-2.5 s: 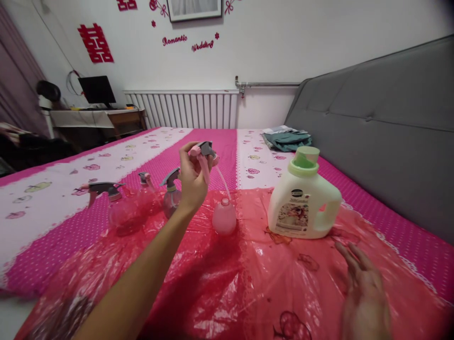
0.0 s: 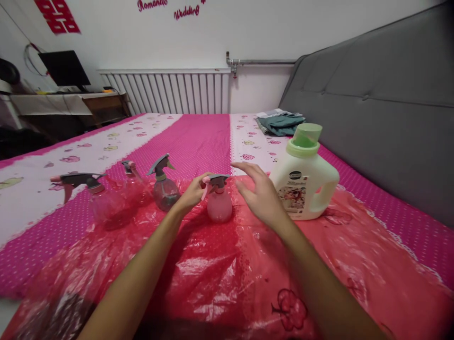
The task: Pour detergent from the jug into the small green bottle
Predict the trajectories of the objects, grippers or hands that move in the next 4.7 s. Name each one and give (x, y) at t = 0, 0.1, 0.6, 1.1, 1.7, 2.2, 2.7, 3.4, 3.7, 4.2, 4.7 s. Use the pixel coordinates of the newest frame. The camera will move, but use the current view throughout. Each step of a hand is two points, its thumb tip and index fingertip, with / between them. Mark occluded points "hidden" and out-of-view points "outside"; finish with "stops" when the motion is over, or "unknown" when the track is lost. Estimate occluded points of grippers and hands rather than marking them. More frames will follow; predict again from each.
left hand: (220, 184)/(223, 177) (221, 183)/(224, 176) (216, 193)/(220, 186) (219, 197)/(212, 193) (223, 193)/(213, 179) (223, 195)/(217, 182) (218, 206)/(215, 190) (221, 200)/(219, 192) (222, 192)/(220, 187) (221, 194)/(222, 188) (221, 195)/(224, 190)
right hand: (237, 182)/(234, 169) (223, 180)/(223, 168) (218, 187)/(229, 181) (216, 185)/(233, 181) (215, 189)/(228, 167) (222, 186)/(227, 175) (220, 185)/(228, 181) (220, 189)/(230, 183) (217, 186)/(235, 179) (225, 185)/(225, 174) (221, 191)/(226, 182)

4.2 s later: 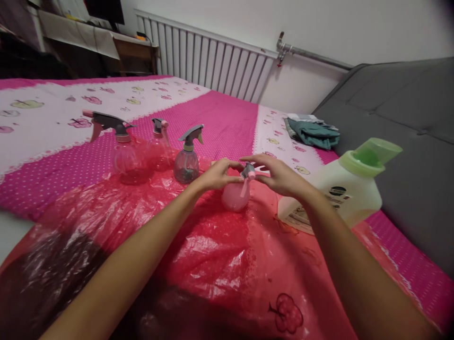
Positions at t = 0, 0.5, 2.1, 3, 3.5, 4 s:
left hand: (246, 182)/(247, 175) (244, 182)/(246, 178) (249, 180)/(249, 172) (249, 181)/(250, 172) (248, 182)/(251, 175) (242, 200)/(248, 182)
right hand: (254, 173)/(252, 162) (246, 178)/(250, 171) (257, 170)/(246, 154) (240, 168)/(258, 169) (251, 174)/(249, 163) (250, 179)/(249, 171)

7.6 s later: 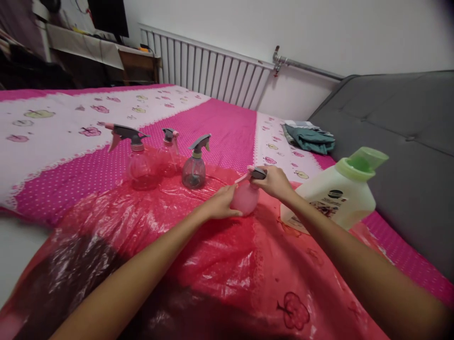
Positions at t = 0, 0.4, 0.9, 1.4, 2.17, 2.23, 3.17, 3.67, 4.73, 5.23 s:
pink and gray spray head with tube: (257, 174) (270, 155) (257, 168) (251, 162) (247, 155) (247, 157) (247, 161) stops
frosted pink bottle: (245, 197) (252, 183) (247, 199) (241, 186) stops
small green bottle: (194, 173) (194, 173) (194, 173) (194, 173) (194, 173) (194, 173) (194, 173) (195, 167) (242, 266) (237, 255)
gray and green spray head with tube: (201, 144) (201, 144) (201, 144) (201, 144) (201, 144) (201, 144) (201, 144) (199, 141) (250, 243) (260, 238)
right hand: (250, 180)/(258, 179) (262, 162)/(268, 161) (253, 175)/(260, 173) (245, 164)/(257, 168) (243, 166)/(253, 164) (244, 167)/(255, 162) unknown

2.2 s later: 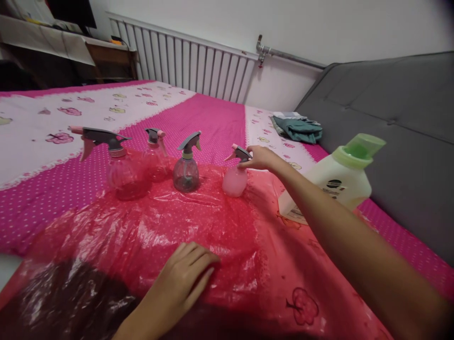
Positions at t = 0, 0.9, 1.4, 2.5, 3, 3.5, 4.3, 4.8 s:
small green bottle: (186, 175) (186, 175) (187, 169) (247, 271) (241, 259) (236, 250) (230, 249) (227, 248)
gray and green spray head with tube: (189, 143) (189, 143) (189, 141) (257, 249) (267, 243) (240, 227) (235, 232) (240, 226)
left hand: (208, 267)/(219, 266) (188, 243)/(194, 237) (201, 159)/(185, 139) (267, 273)/(258, 241) (261, 250)/(261, 237) (257, 238)/(240, 233) (240, 247)/(239, 239) (150, 216)/(138, 198)

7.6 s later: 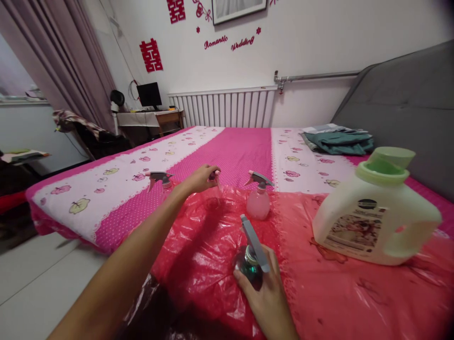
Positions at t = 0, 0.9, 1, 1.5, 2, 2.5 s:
small green bottle: (249, 266) (251, 265) (251, 264) (250, 265) (249, 266) (258, 259)
gray and green spray head with tube: (254, 244) (250, 241) (250, 239) (236, 237) (245, 222) (164, 199)
right hand: (240, 266)/(248, 245) (241, 262)/(246, 240) (241, 260)/(246, 237) (242, 256)/(239, 237) (238, 262)/(248, 240) (249, 257)/(261, 237)

